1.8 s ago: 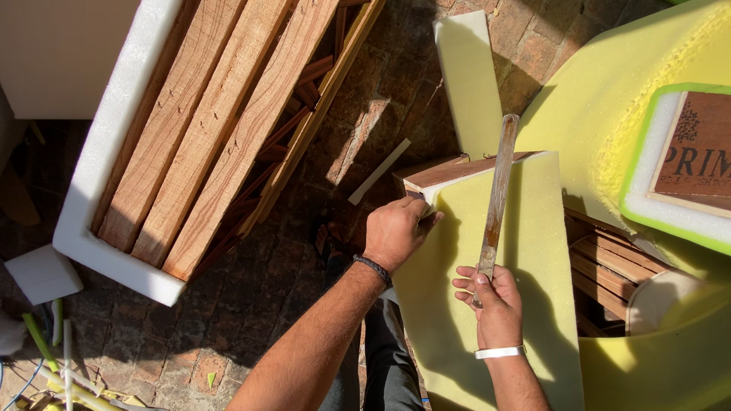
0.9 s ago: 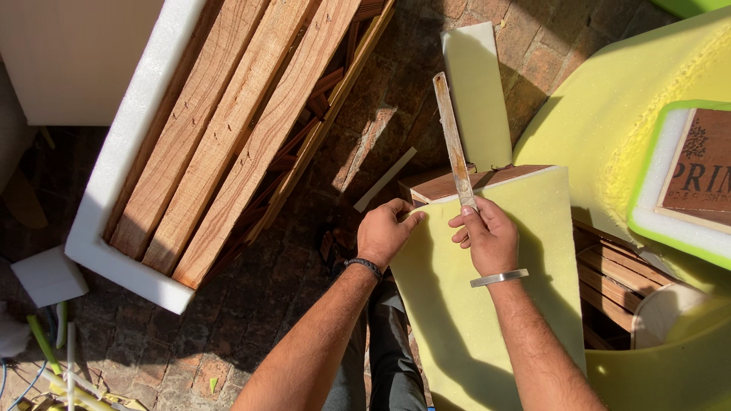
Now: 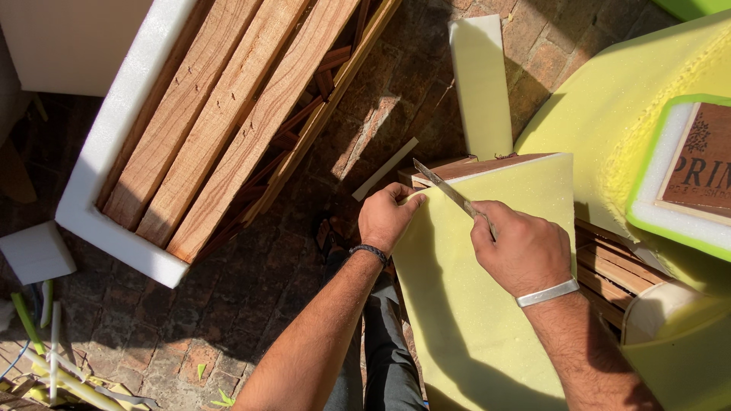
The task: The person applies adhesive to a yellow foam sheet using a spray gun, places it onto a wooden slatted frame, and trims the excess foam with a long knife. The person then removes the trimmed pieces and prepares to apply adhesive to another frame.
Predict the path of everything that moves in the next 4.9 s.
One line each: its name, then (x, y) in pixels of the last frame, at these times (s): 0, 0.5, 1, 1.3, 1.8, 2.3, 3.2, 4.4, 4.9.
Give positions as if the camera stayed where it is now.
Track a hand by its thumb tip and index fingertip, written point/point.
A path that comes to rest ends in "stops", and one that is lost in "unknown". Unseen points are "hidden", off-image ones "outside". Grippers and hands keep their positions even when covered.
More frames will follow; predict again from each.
long flat metal knife blade: (459, 201) (457, 211) (456, 234) (474, 251) (478, 293) (608, 352) (554, 226) (565, 215) (626, 203)
large yellow foam sheet: (491, 314) (496, 326) (496, 340) (497, 353) (509, 402) outside (538, 382) (540, 373) (561, 374)
left hand: (424, 200)/(412, 200) (418, 204)/(400, 192) (406, 252)/(387, 240) (398, 248)/(371, 232) (403, 282)/(391, 274) (429, 319)/(424, 317) (460, 245)/(456, 248) (460, 253)/(456, 259) (473, 264)/(463, 261)
right hand: (478, 221)/(478, 209) (478, 236)/(480, 229) (474, 245)/(474, 239) (495, 270)/(493, 259) (506, 315)/(505, 301) outside/(650, 395) (664, 234)/(631, 220) (700, 223)/(671, 206) outside/(722, 191)

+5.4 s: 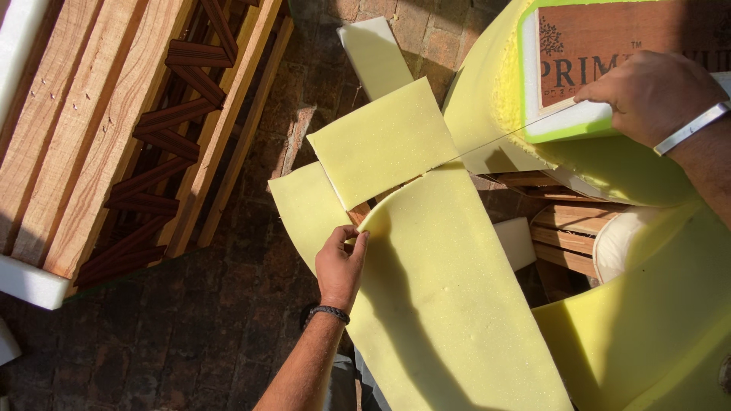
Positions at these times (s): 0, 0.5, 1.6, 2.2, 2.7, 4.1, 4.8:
long flat metal knife blade: (525, 127) (549, 194) (481, 252) (474, 249) (472, 253) (488, 291) (491, 311)
large yellow foam sheet: (445, 306) (437, 319) (437, 334) (435, 337) (436, 342) (428, 346) (418, 351)
left hand: (364, 235)/(357, 236) (398, 225)/(379, 206) (423, 212)/(433, 187) (412, 212)/(432, 186) (409, 213)/(431, 186) (444, 277)/(451, 240) (367, 330)/(323, 305)
right hand: (606, 106)/(580, 97) (569, 277)/(565, 264) (509, 312)/(511, 295) (501, 314)/(504, 297) (498, 311)/(501, 295) (517, 354)/(518, 335) (521, 373)/(522, 356)

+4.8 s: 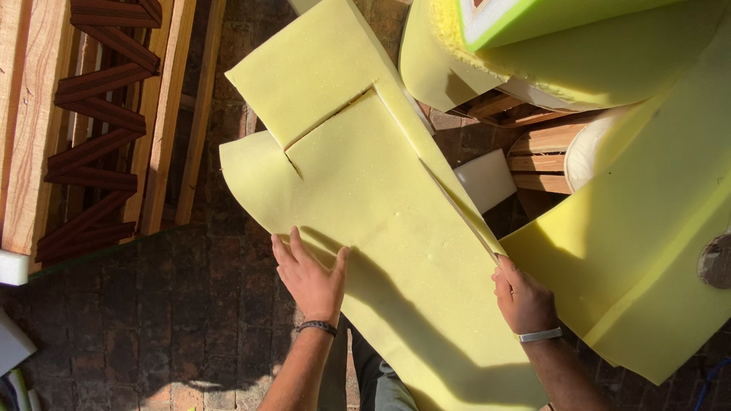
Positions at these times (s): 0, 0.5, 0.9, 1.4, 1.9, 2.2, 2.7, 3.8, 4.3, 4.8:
long flat metal knife blade: (465, 217) (469, 215) (476, 226) (477, 229) (491, 243) (496, 260) (519, 291) (546, 347) (545, 367) (567, 387)
large yellow foam sheet: (383, 245) (389, 246) (404, 272) (388, 263) (407, 270) (404, 272) (402, 267) (397, 270) (388, 268) (388, 262)
left hand: (344, 248)/(297, 228) (321, 260)/(303, 257) (332, 282)/(330, 276) (340, 301)/(343, 297) (377, 325)/(378, 323) (370, 327)/(370, 325) (385, 330)/(375, 324) (400, 360)/(384, 354) (390, 361)/(381, 363) (388, 358)/(378, 356)
right hand: (497, 270)/(497, 255) (506, 271)/(504, 255) (510, 281)/(507, 264) (510, 281)/(509, 262) (525, 299)/(523, 281) (531, 311)/(530, 293) (543, 335)/(543, 317) (574, 393)/(575, 374) outside outside

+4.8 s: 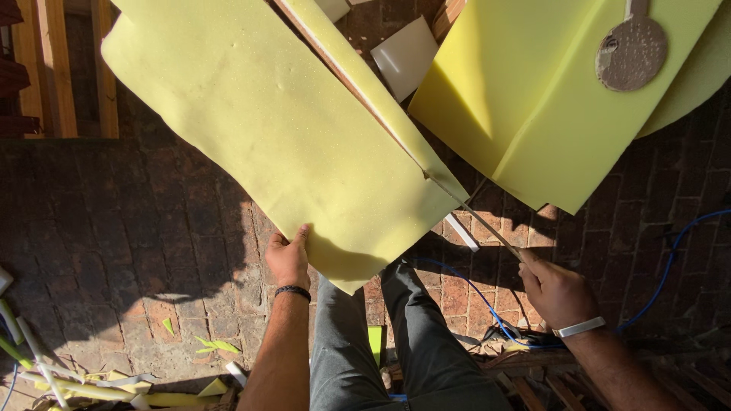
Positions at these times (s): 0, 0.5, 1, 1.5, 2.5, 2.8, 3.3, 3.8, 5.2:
long flat metal knife blade: (480, 219) (478, 215) (483, 225) (485, 229) (487, 229) (492, 234) (511, 267) (388, 258) (378, 239)
large yellow foam sheet: (276, 126) (271, 119) (277, 113) (274, 107) (267, 109) (278, 103) (268, 128) (251, 112) (254, 104)
left hand: (305, 226)/(297, 228) (305, 228)/(297, 233) (400, 207)/(400, 194) (429, 196)/(430, 178) (420, 203)/(425, 179) (419, 209)/(426, 183) (405, 219)/(418, 189) (388, 222)/(411, 201) (312, 270)/(352, 257)
right hand: (515, 265)/(516, 243) (522, 266)/(522, 243) (523, 278)/(523, 255) (518, 275)/(518, 252) (523, 282)/(525, 256) (530, 287)/(530, 260) (518, 332)/(526, 313) (344, 300)/(370, 288) (327, 281)/(355, 270)

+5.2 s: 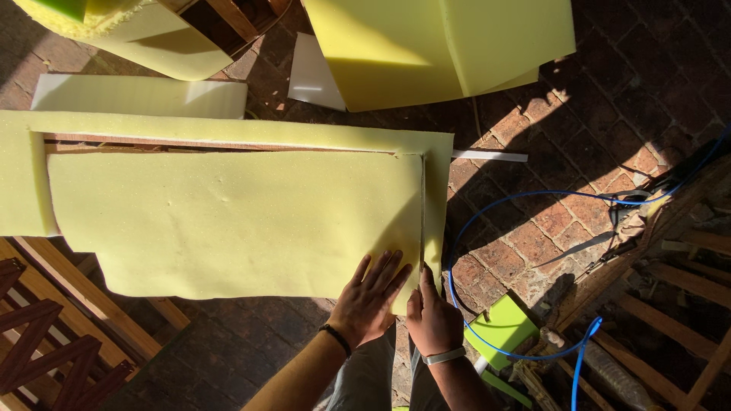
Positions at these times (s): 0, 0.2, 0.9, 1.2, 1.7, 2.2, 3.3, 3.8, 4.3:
long flat metal knife blade: (423, 228) (427, 232) (422, 231) (419, 249) (416, 252) (433, 343) outside outside outside
large yellow foam sheet: (240, 223) (244, 223) (242, 215) (241, 215) (239, 209) (246, 217) outside outside outside
left hand: (389, 302)/(409, 263) (388, 291)/(401, 265) (383, 287)/(394, 256) (383, 282)/(394, 252) (382, 274)/(395, 246) (367, 303)/(382, 276) outside outside outside
right hand: (415, 299)/(428, 270) (418, 300)/(430, 270) (414, 298)/(425, 270) (411, 307)/(422, 279) (407, 324)/(422, 297) outside/(446, 377) outside outside outside

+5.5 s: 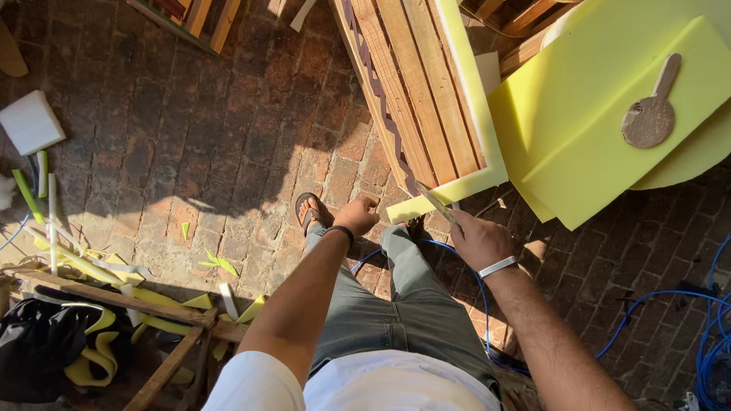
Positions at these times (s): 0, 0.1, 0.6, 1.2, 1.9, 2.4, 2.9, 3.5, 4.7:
long flat metal knife blade: (437, 205) (439, 192) (428, 178) (441, 194) (554, 194) (531, 197) (529, 205) (542, 205) (548, 210)
small yellow foam offcut: (403, 211) (405, 204) (415, 201) (381, 185) (340, 184) stops
left hand: (376, 216)/(372, 203) (393, 210)/(388, 199) (410, 197)/(404, 196) (385, 190)/(376, 179) (495, 161)/(488, 154) (498, 159)/(492, 162) (475, 151)/(471, 157) (481, 193)/(474, 192) (466, 235)/(478, 228)
right hand: (451, 224)/(451, 210) (454, 207)/(452, 196) (443, 186)/(447, 187) (461, 210)/(461, 202) (533, 240)/(529, 238) (527, 245)/(524, 243) (526, 252)/(524, 250) (527, 246)/(528, 245) (522, 244)/(517, 248)

